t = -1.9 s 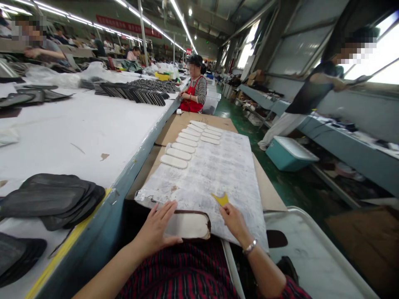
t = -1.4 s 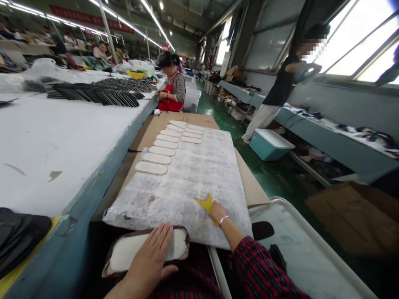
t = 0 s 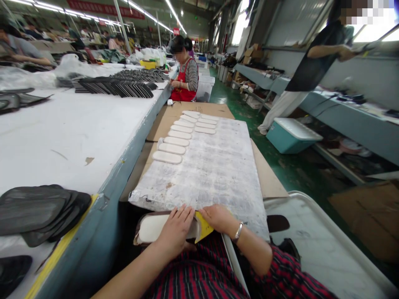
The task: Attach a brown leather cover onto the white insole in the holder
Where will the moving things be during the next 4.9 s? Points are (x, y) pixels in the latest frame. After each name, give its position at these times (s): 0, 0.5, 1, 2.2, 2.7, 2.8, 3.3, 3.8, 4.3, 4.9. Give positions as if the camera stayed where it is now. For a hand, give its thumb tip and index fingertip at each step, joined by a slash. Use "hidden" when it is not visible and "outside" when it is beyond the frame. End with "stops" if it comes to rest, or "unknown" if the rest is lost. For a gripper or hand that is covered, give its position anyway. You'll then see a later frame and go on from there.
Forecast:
yellow forked plastic scraper: (204, 226) (216, 230) (209, 230) (194, 212) (158, 210) (155, 210) (159, 213) (208, 219) (158, 278) (125, 273)
brown-rimmed holder with white insole: (167, 228) (170, 228) (169, 228) (176, 226) (176, 231) (179, 232) (179, 231) (177, 228) (174, 227) (172, 224)
left hand: (191, 253)/(193, 211) (186, 251)/(189, 206) (199, 255)/(195, 206) (127, 229)/(145, 216) (125, 221)/(153, 215) (127, 221)/(154, 219) (141, 226)/(152, 218) (152, 214)/(161, 212) (126, 226)/(148, 213) (135, 205)/(160, 205)
right hand: (200, 210)/(205, 219) (215, 213)/(218, 223) (209, 217)/(212, 224) (192, 199)/(198, 207) (145, 207)/(159, 204) (143, 210)/(157, 205) (144, 219)/(158, 215) (204, 213)/(206, 218) (159, 259)/(163, 257) (127, 260)/(144, 255)

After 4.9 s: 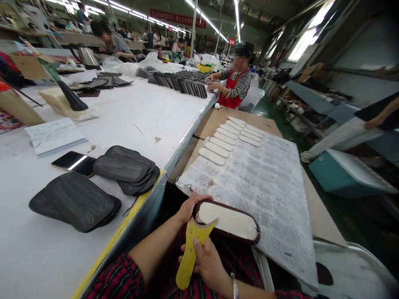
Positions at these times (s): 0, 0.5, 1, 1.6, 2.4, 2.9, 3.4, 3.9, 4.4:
yellow forked plastic scraper: (193, 247) (195, 253) (224, 257) (256, 262) (237, 255) (298, 239) (272, 209) (262, 265) (220, 251)
brown-rimmed holder with white insole: (227, 221) (228, 226) (225, 223) (222, 221) (219, 219) (221, 219) (219, 221) (224, 224) (226, 224)
left hand: (196, 190)/(212, 198) (201, 193)/(212, 204) (217, 202)/(208, 206) (209, 227)/(198, 198) (207, 224)/(196, 199) (235, 246)/(234, 208) (237, 242)/(236, 209) (222, 238)/(218, 203) (195, 198)/(202, 198)

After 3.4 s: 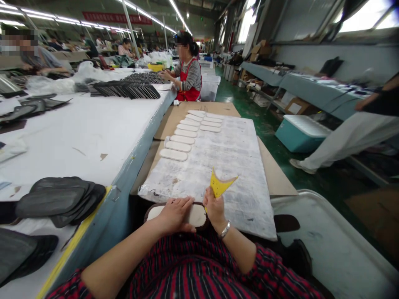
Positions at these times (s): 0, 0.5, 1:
yellow forked plastic scraper: (219, 188) (211, 242) (176, 244)
left hand: (194, 229)/(195, 198) (179, 231)/(176, 199) (143, 203)/(160, 199)
right hand: (209, 185)/(207, 193) (204, 241)/(210, 258) (168, 244)/(174, 262)

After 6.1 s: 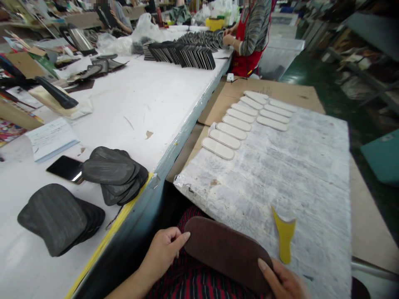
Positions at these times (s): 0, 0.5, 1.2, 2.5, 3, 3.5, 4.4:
brown oval leather cover: (227, 252) (227, 252) (225, 251) (226, 252) (221, 246) (219, 246) (222, 250)
left hand: (188, 232)/(178, 249) (189, 231)/(179, 247) (189, 232)/(179, 248) (196, 239)/(197, 219) (221, 275)/(224, 246) (220, 271)/(226, 250) (205, 262)/(207, 241)

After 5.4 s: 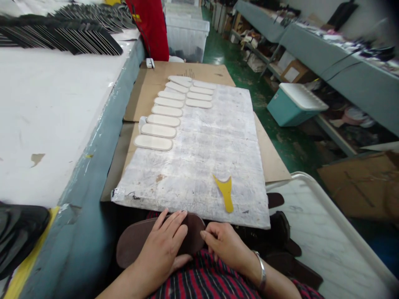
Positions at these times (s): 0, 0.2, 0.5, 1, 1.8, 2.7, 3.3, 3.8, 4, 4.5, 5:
brown oval leather cover: (161, 240) (161, 240) (161, 239) (162, 239) (162, 239) (168, 234) (168, 234) (163, 239) stops
left hand: (190, 251)/(187, 234) (189, 248)/(190, 229) (185, 249)/(193, 226) (184, 240)/(194, 230) (188, 265)/(196, 246) (122, 258)/(124, 239) (137, 255)/(130, 234) (144, 256)/(125, 237) (146, 257)/(117, 234) (166, 245)/(155, 219) (171, 263)/(176, 236)
right hand: (202, 233)/(207, 246) (202, 232)/(206, 245) (211, 221)/(212, 236) (205, 240)/(208, 251) (199, 233)/(206, 244) (194, 215)/(198, 199) (173, 262)/(154, 256) (179, 262)/(173, 232) (184, 249)/(188, 210) (169, 236)/(179, 222) (191, 263)/(183, 236)

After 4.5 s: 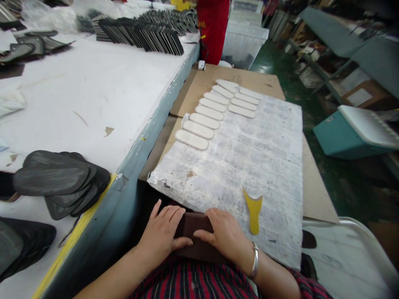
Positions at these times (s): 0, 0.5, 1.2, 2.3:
left hand: (191, 240)/(185, 212) (193, 260)/(203, 237) (197, 262)/(197, 222) (163, 218)/(161, 203)
right hand: (196, 234)/(205, 223) (215, 270)/(211, 239) (217, 255)/(219, 221) (237, 248)/(227, 222)

